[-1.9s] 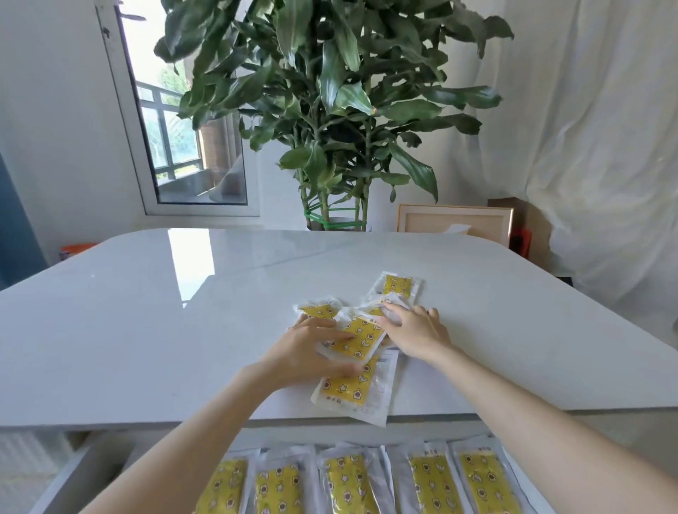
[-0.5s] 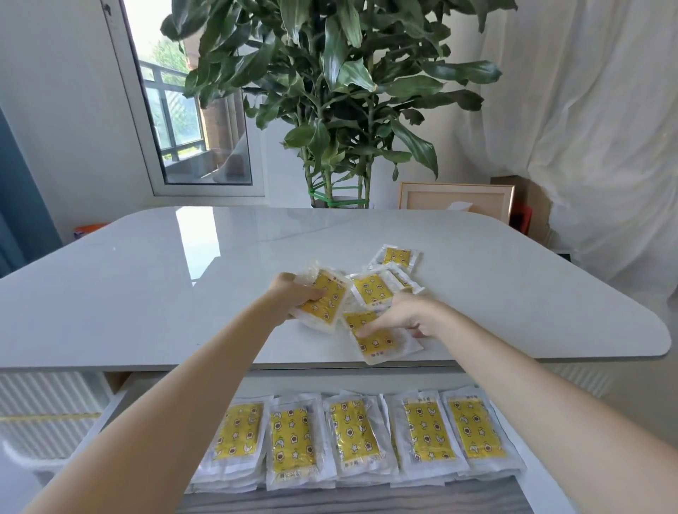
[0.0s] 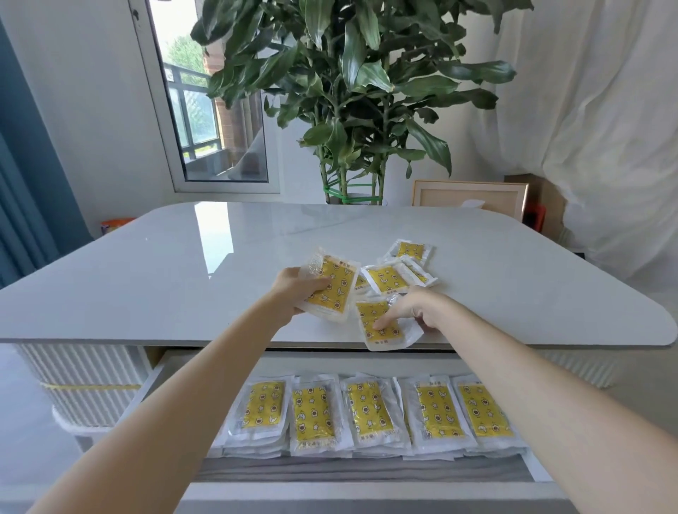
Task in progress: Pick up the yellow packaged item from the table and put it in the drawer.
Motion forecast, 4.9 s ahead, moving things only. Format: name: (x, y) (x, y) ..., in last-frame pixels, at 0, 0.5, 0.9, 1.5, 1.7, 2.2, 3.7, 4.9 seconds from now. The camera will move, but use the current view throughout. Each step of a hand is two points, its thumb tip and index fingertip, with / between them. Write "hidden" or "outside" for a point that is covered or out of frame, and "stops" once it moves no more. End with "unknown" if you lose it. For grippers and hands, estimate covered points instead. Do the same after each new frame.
yellow packet in clear wrapper: (332, 286) (278, 314) (217, 399) (210, 402) (210, 404) (208, 409) hidden hidden
yellow packet in clear wrapper: (381, 321) (333, 348) (281, 412) (258, 401) (252, 404) (243, 410) (261, 409) (261, 409)
yellow packet in clear wrapper: (359, 281) (359, 281) (359, 281) (359, 281) (359, 281) (359, 281) (347, 274) (373, 324)
yellow packet in clear wrapper: hidden (335, 284) (335, 284) (335, 284) (335, 284) (335, 284) (339, 287) (350, 357)
yellow packet in clear wrapper: (387, 278) (387, 278) (387, 278) (387, 278) (387, 278) (387, 278) (386, 277) (435, 334)
left hand: (332, 279)/(324, 278) (273, 309)/(272, 307) (207, 399)/(213, 390) (197, 394)/(192, 385) (193, 398)/(185, 382) (202, 384)/(209, 373) (349, 269)/(326, 271) (366, 316)/(366, 311)
right hand: (375, 324)/(397, 302) (336, 351)/(340, 345) (294, 404)/(292, 404) (268, 406)/(277, 390) (268, 404)/(280, 395) (266, 394)/(270, 394) (375, 288)/(401, 261) (434, 341)/(432, 331)

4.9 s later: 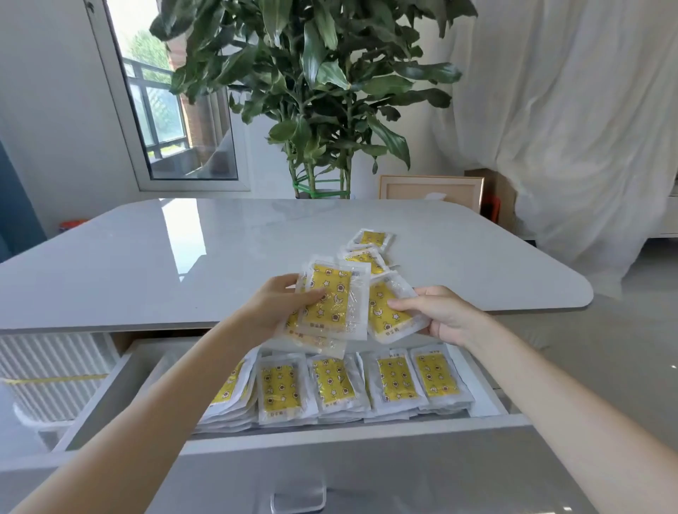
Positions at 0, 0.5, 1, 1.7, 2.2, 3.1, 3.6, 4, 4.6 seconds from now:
yellow packet in clear wrapper: (331, 298) (343, 379) (365, 375) (385, 366) (391, 378) (384, 372) stops
yellow packet in clear wrapper: (310, 329) (323, 395) (354, 390) (366, 385) (328, 378) stops
yellow packet in clear wrapper: (388, 306) (425, 370) (432, 368) (434, 372) stops
small bunch of yellow packets: (364, 262) (364, 262) (364, 262) (364, 262) (364, 262) (364, 262) (364, 262) (364, 266) (397, 264)
left hand: (324, 292)/(324, 288) (339, 374)/(338, 378) (363, 372)/(352, 371) (381, 365)/(377, 371) (328, 372)/(314, 364) (345, 348)/(342, 335) (350, 273)/(338, 258) (338, 245)/(335, 239) (380, 240)/(351, 239)
right hand: (386, 311)/(385, 304) (433, 371)/(439, 366) (457, 363)/(457, 358) (399, 370)/(398, 368) (401, 379)/(411, 372) (394, 341)/(393, 342) (396, 266)/(400, 261) (349, 261)/(378, 249) (383, 270)/(398, 260)

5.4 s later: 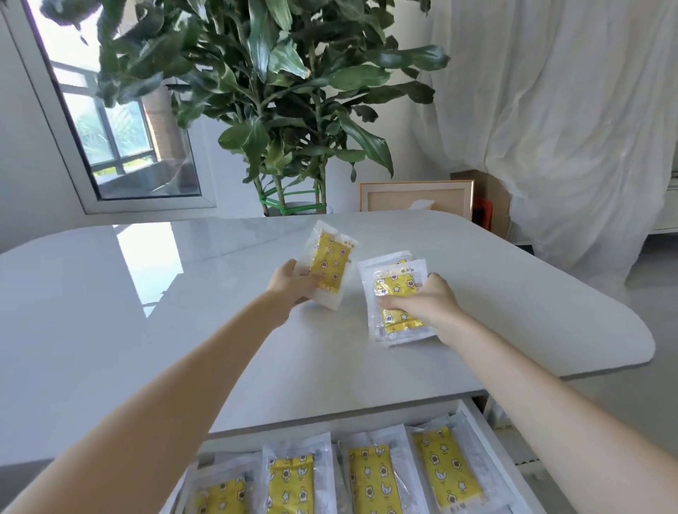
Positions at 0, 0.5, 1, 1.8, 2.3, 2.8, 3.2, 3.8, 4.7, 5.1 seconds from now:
yellow packet in clear wrapper: (329, 263) (276, 324) outside outside outside outside outside outside outside outside
small bunch of yellow packets: (398, 301) (381, 366) outside outside outside outside outside outside outside outside
left hand: (323, 272)/(312, 262) (275, 329)/(271, 308) outside outside outside/(114, 481) outside/(89, 510) outside/(47, 500) outside/(94, 497) outside/(175, 474) outside/(211, 471)
right hand: (370, 302)/(400, 290) (356, 333)/(375, 334) (343, 512)/outside (242, 504)/(252, 509) (228, 506)/(241, 510) outside outside/(149, 511) (175, 503)/(181, 500) (237, 500)/(274, 466) (279, 483)/(297, 464)

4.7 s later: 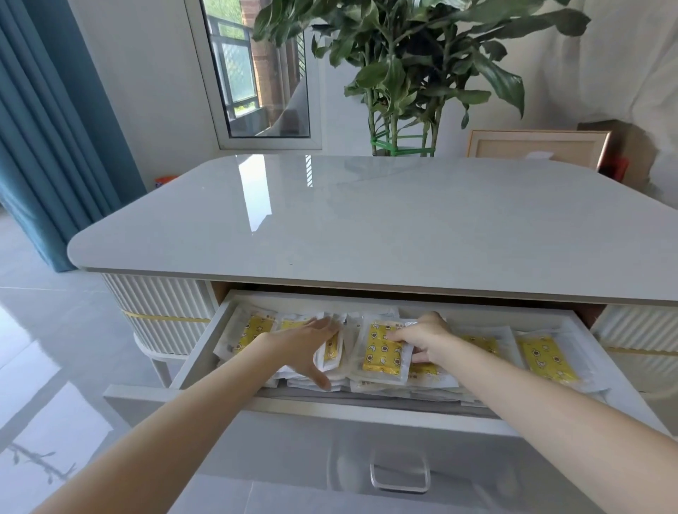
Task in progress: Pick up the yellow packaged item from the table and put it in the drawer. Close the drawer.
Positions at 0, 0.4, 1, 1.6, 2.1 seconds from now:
small bunch of yellow packets: (383, 349) (405, 347) (481, 352) (495, 363) (495, 363)
left hand: (332, 385)/(342, 316) (366, 395)/(364, 320) (385, 391)/(398, 322) (399, 343)/(403, 324) (388, 427)/(381, 367)
right hand: (382, 339)/(404, 330) (412, 336)/(422, 331) (477, 334)/(490, 334) (477, 332)/(472, 333) (449, 423)/(455, 391)

